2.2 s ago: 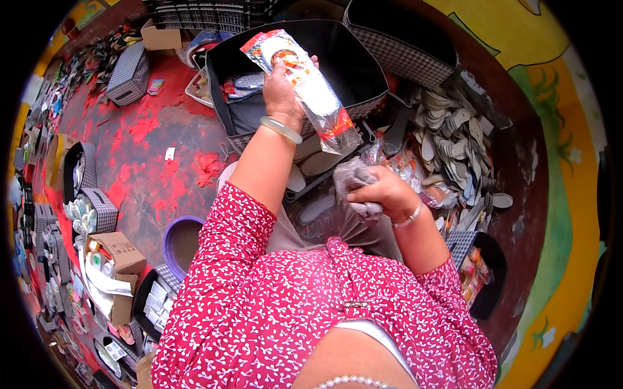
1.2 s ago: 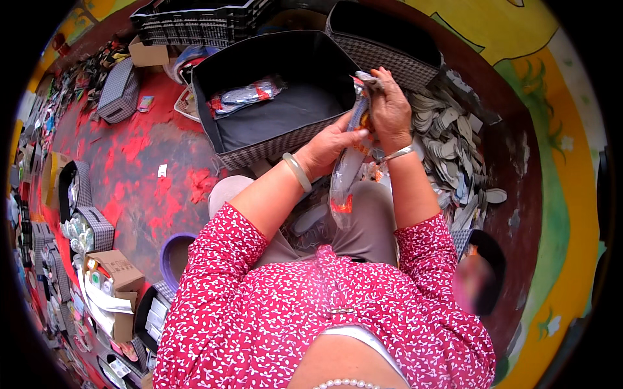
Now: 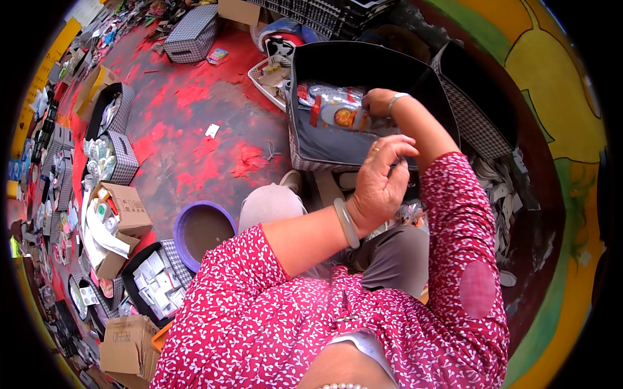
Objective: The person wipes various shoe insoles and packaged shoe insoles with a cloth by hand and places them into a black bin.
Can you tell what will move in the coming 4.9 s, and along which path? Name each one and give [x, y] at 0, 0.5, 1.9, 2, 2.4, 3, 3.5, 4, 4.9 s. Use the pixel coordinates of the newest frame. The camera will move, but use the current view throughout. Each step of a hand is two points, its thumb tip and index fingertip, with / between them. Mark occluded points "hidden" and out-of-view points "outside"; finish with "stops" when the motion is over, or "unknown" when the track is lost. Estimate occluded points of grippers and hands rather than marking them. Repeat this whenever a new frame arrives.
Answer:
grey wiping cloth: [382, 122] [357, 113] [468, 140] [486, 186] [421, 276] [377, 265] [390, 272] [408, 281] [431, 260]
loose white insole: hidden hidden hidden [416, 240] [416, 240] [416, 240] [422, 248] [442, 254] [479, 258]
left hand: [400, 161]/[412, 153] [396, 163]/[409, 157] [380, 140]/[392, 136] [380, 141]/[393, 138] [391, 156]/[402, 157] [394, 174]/[405, 177] [402, 176]/[411, 178] [401, 170]/[413, 173] [398, 174]/[410, 177]
right hand: [373, 113]/[368, 112] [355, 111]/[352, 104] [456, 112]/[446, 104] [485, 159]/[476, 154] [424, 259]/[421, 258] [381, 254]/[384, 255] [399, 258]/[399, 258] [417, 270]/[418, 267] [441, 248]/[439, 246]

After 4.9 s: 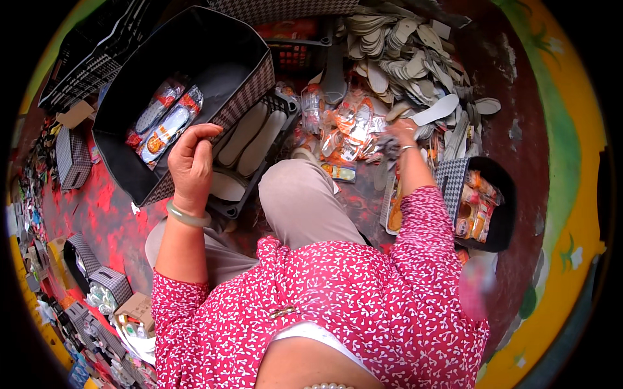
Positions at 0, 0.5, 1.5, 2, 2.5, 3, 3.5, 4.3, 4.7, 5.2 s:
grey wiping cloth: [388, 146] [347, 144] [361, 164] [368, 69] [212, 118] [199, 156] [193, 142] [232, 89] [178, 164] [159, 94]
orange insole packet: [358, 126] [361, 118] [326, 101] [230, 112] [222, 117] [188, 107] [184, 115] [205, 128] [166, 134] [174, 161]
left hand: [205, 140]/[216, 130] [213, 144]/[226, 137] [271, 119]/[276, 90] [200, 89]/[238, 67] [194, 97]/[232, 72] [165, 101]/[200, 72] [173, 103]/[198, 83] [196, 100]/[197, 84] [150, 115]/[184, 85] [165, 111]/[191, 82]
right hand: [388, 127]/[385, 127] [349, 127]/[346, 130] [349, 128]/[343, 124] [405, 36]/[372, 26] [223, 119]/[203, 89] [218, 140]/[191, 127] [210, 133]/[185, 122] [238, 85]/[223, 74] [200, 161]/[173, 142] [180, 84]/[155, 67]

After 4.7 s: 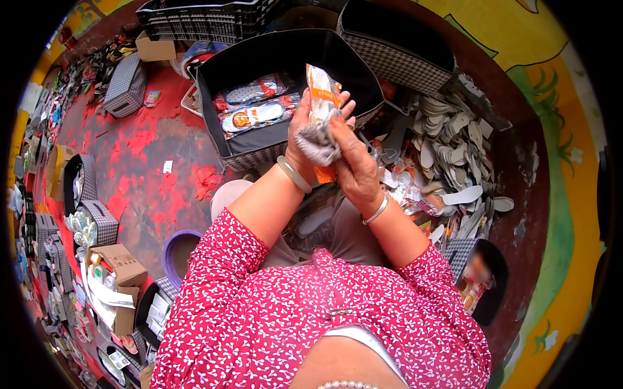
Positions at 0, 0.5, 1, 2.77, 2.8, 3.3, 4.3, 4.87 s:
grey wiping cloth: [318, 143] [336, 84] [322, 97] [290, 122] [288, 125] [338, 93] [388, 212] [398, 216]
orange insole packet: [324, 115] [338, 138] [331, 133] [272, 132] [270, 133] [255, 136] stops
left hand: [305, 92]/[339, 90] [332, 99]/[358, 93] [320, 96]/[345, 92] [318, 151]/[323, 137] [317, 150]/[321, 136] [336, 170]/[344, 159] [327, 157]/[339, 157] [334, 162]/[346, 162]
right hand: [335, 152]/[332, 125] [356, 90]/[350, 66] [341, 109]/[334, 90] [269, 117]/[267, 116] [267, 120]/[264, 119] [308, 83]/[297, 82] [395, 209]/[400, 209] [406, 204]/[405, 206]

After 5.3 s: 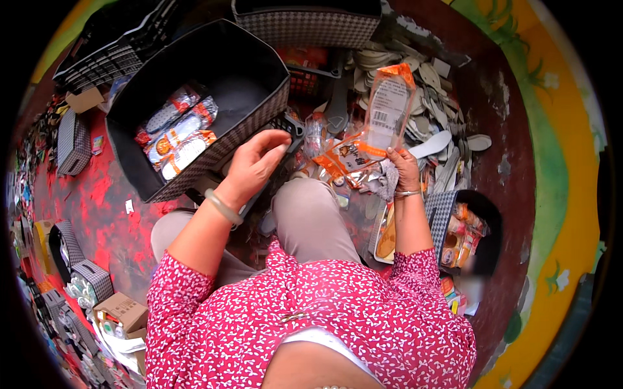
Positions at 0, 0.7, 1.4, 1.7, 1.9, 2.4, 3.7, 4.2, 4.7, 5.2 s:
grey wiping cloth: [386, 178] [329, 157] [335, 136] [341, 115] [292, 87] [221, 131] [289, 93] [282, 105] [338, 84] [252, 151]
wide orange insole packet: [388, 109] [209, 90] [180, 97] [205, 103] [217, 108] [252, 136] [254, 131] [263, 149] [245, 155] [241, 175]
orange and clear insole wrapper: [349, 157] [250, 164] [286, 156] [278, 177] stops
left hand: [280, 149]/[286, 139] [185, 107]/[193, 99] [164, 116]/[165, 100] [182, 124]/[190, 101] [190, 126]/[205, 97] [208, 120]/[245, 110] [232, 132]/[244, 116] [254, 146]/[265, 127] [236, 152]/[249, 135] [240, 161]/[252, 149]
right hand: [387, 150]/[384, 148] [318, 107]/[315, 111] [324, 118]/[324, 119] [349, 74]/[340, 79] [330, 73]/[315, 54] [246, 126]/[221, 112] [295, 90]/[272, 80] [281, 93]/[285, 81] [382, 59]/[353, 48] [256, 155]/[242, 137]

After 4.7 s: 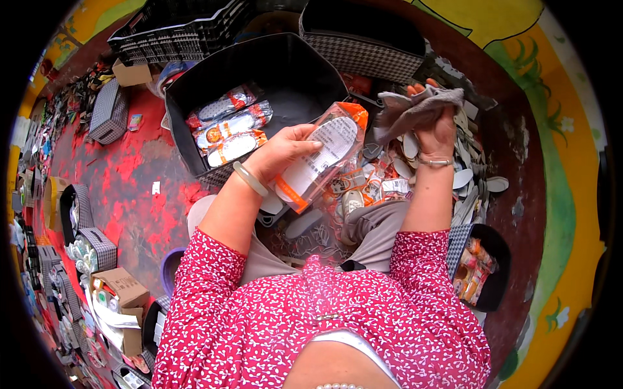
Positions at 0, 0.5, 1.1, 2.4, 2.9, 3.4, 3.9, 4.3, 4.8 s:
grey wiping cloth: [414, 110] [332, 151] [365, 134] [398, 106] [383, 101] [291, 144] [312, 138] [361, 113] [349, 122]
wide orange insole packet: [322, 156] [310, 175] [315, 163] [330, 150] [322, 131] [289, 105] [299, 103] [298, 95] [261, 102]
left hand: [325, 146]/[334, 136] [318, 159]/[329, 151] [320, 154]/[330, 146] [328, 139]/[336, 127] [318, 120]/[327, 109] [274, 100]/[292, 92] [274, 90]/[292, 90] [283, 94]/[299, 89] [254, 93]/[272, 76]
right hand: [452, 96]/[429, 83] [336, 156]/[325, 137] [365, 136]/[356, 127] [399, 96]/[402, 93] [388, 91]/[386, 69] [292, 161]/[283, 120] [325, 125]/[318, 106] [341, 114]/[344, 100] [358, 115]/[355, 94]

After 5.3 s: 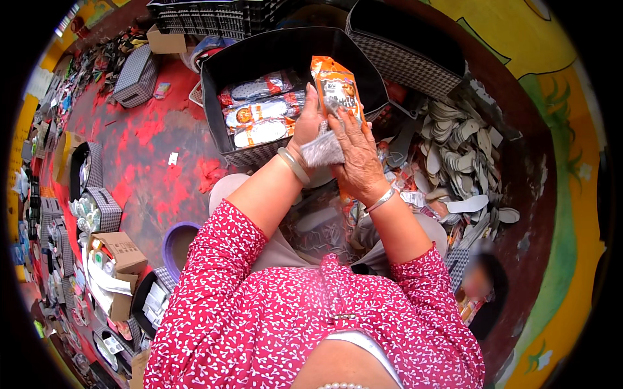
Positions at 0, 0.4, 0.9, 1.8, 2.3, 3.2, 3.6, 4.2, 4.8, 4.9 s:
grey wiping cloth: [323, 148] [364, 120] [430, 118] [381, 120] [428, 116] [424, 105] [342, 125] [365, 107] [386, 102] [407, 97]
wide orange insole packet: [340, 105] [362, 134] [366, 135] [357, 157] [366, 153] [363, 142] [337, 112] [359, 135] [366, 143] [373, 149]
left hand: [307, 88]/[354, 91] [346, 105]/[382, 114] [367, 127]/[387, 124] [369, 160]/[385, 151] [376, 159]/[391, 143] [366, 127]/[380, 128] [325, 94]/[347, 99] [351, 109]/[374, 110] [352, 118]/[379, 124] [364, 123]/[389, 132]
right hand: [333, 158]/[333, 118] [361, 128]/[376, 93] [434, 106]/[431, 95] [389, 122]/[384, 111] [458, 114]/[421, 91] [436, 105]/[418, 95] [334, 146]/[329, 120] [355, 118]/[370, 91] [376, 107]/[397, 87] [398, 100]/[404, 90]

